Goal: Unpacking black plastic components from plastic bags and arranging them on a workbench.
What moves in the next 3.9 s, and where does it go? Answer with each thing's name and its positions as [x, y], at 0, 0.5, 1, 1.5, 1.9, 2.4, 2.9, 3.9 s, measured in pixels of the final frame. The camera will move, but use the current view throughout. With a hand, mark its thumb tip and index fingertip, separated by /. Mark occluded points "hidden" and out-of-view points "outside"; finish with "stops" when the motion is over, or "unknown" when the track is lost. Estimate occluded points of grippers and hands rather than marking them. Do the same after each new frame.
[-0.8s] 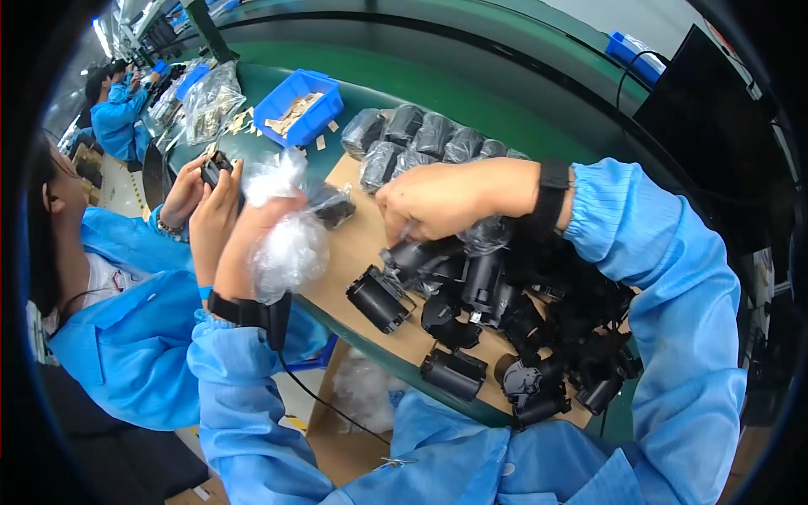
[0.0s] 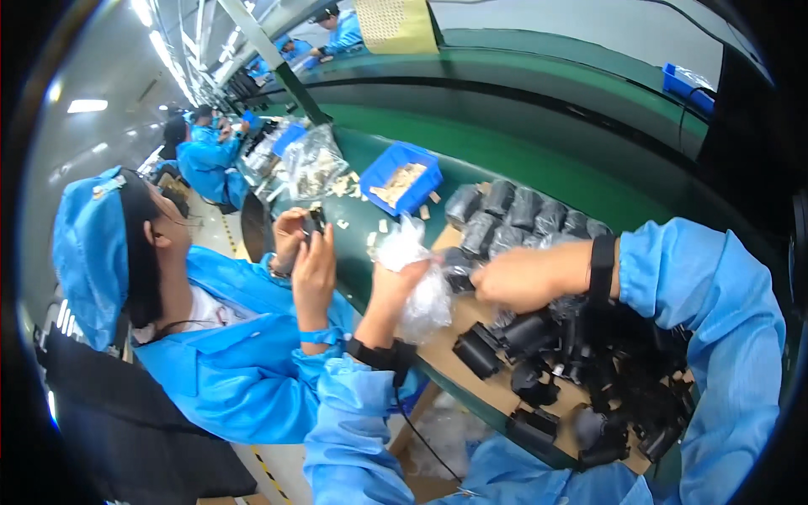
bunch of crumpled clear plastic bags: [414, 280] [431, 273] [403, 273] [406, 266] [416, 267] [438, 280] [427, 281] [410, 226]
clear plastic component bag: [457, 270] [498, 286] [501, 279] [489, 248] [488, 241] [472, 244] [473, 239] [451, 197]
black plastic component: [458, 274] [503, 294] [506, 291] [488, 269] [493, 256] [474, 260] [476, 255] hidden
crinkled translucent plastic bag: [567, 303] [566, 280] [562, 278] [571, 264] [570, 250] [530, 277] [560, 299] [549, 229]
left hand: [415, 260]/[418, 247] [437, 252]/[436, 236] [422, 250]/[433, 229] [411, 239]/[435, 227] [408, 239]/[422, 224] [457, 251]/[448, 232] [424, 254]/[424, 237] [447, 213]/[425, 205]
right hand: [492, 305]/[488, 299] [482, 261]/[486, 249] [475, 256]/[477, 250] [491, 182]/[490, 195] [480, 195]/[485, 205] [448, 201]/[463, 212] [495, 205]/[496, 228] [507, 184]/[518, 165]

